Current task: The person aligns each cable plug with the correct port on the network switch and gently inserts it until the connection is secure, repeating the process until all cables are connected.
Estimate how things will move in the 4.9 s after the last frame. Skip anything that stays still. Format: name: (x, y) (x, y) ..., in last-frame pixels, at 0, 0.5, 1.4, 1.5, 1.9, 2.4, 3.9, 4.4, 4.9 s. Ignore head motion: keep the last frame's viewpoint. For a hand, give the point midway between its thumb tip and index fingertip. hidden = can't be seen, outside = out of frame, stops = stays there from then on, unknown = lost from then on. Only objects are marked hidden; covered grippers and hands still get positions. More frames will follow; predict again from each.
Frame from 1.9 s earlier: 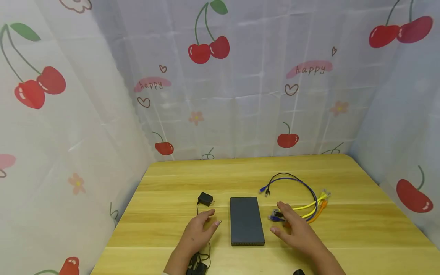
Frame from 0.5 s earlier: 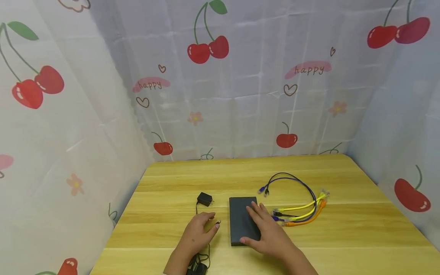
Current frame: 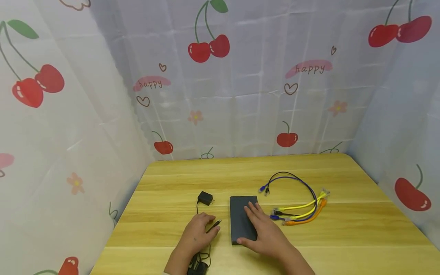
left hand: (220, 222) (219, 224) (219, 230) (219, 230) (219, 231) (219, 230) (222, 230) (225, 232) (226, 232)
right hand: (243, 223) (241, 225) (235, 229) (234, 230) (231, 231) (228, 230) (229, 226) stops

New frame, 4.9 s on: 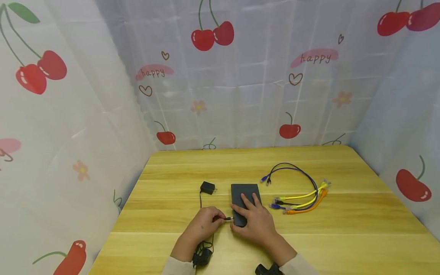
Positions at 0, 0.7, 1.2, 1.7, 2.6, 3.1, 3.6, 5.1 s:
black power adapter with cord: (201, 205) (204, 206) (205, 206) (207, 207) (210, 209) stops
left hand: (228, 221) (230, 222) (230, 222) (236, 210) unknown
right hand: (232, 214) (231, 217) (230, 218) (234, 220) (265, 213) (279, 211) (287, 212) (291, 213)

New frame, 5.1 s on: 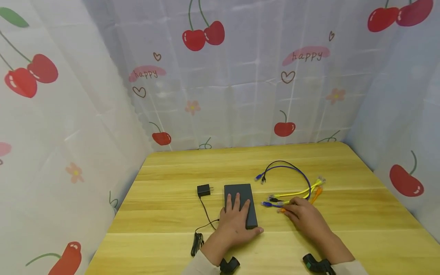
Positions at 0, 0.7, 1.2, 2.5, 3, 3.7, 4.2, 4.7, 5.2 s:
orange ethernet cable: (305, 205) (310, 208) (312, 208) (294, 211) (292, 214) (291, 214) (289, 216) (290, 217) (284, 222)
right hand: (285, 211) (287, 205) (286, 206) (270, 210) (265, 215) (264, 219) (262, 219) (261, 220) (272, 210)

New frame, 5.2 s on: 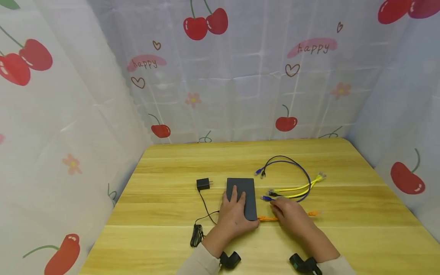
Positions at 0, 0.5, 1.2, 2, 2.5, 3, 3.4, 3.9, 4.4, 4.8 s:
blue ethernet cable: (305, 172) (307, 171) (306, 171) (308, 177) (309, 178) (307, 178) (306, 179) (304, 179) (301, 181) (300, 181)
right hand: (272, 206) (278, 202) (277, 201) (279, 197) (275, 197) (273, 199) (270, 203) (264, 207) (262, 209) (262, 210)

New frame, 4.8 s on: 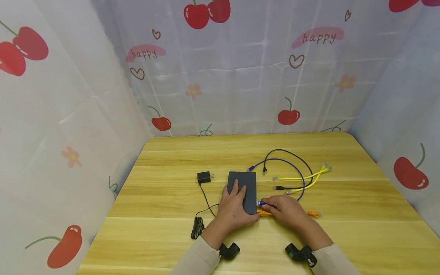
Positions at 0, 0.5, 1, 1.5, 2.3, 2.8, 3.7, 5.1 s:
yellow ethernet cable: (312, 183) (312, 183) (312, 183) (312, 183) (312, 183) (314, 181) (312, 181) (298, 193)
right hand: (262, 205) (262, 205) (262, 206) (261, 206) (268, 204) (290, 194) (292, 186) (275, 192)

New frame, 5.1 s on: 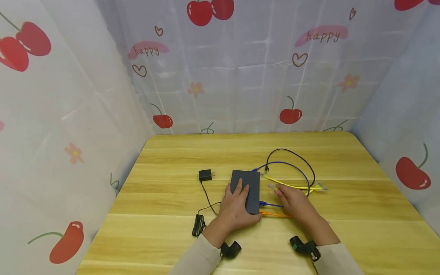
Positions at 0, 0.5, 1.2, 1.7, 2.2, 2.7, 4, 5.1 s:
yellow ethernet cable: (300, 192) (297, 197) (294, 198) (294, 198) (294, 198) (287, 200) stops
right hand: (276, 191) (270, 197) (268, 198) (267, 199) (266, 199) (277, 194) (282, 187) (273, 192)

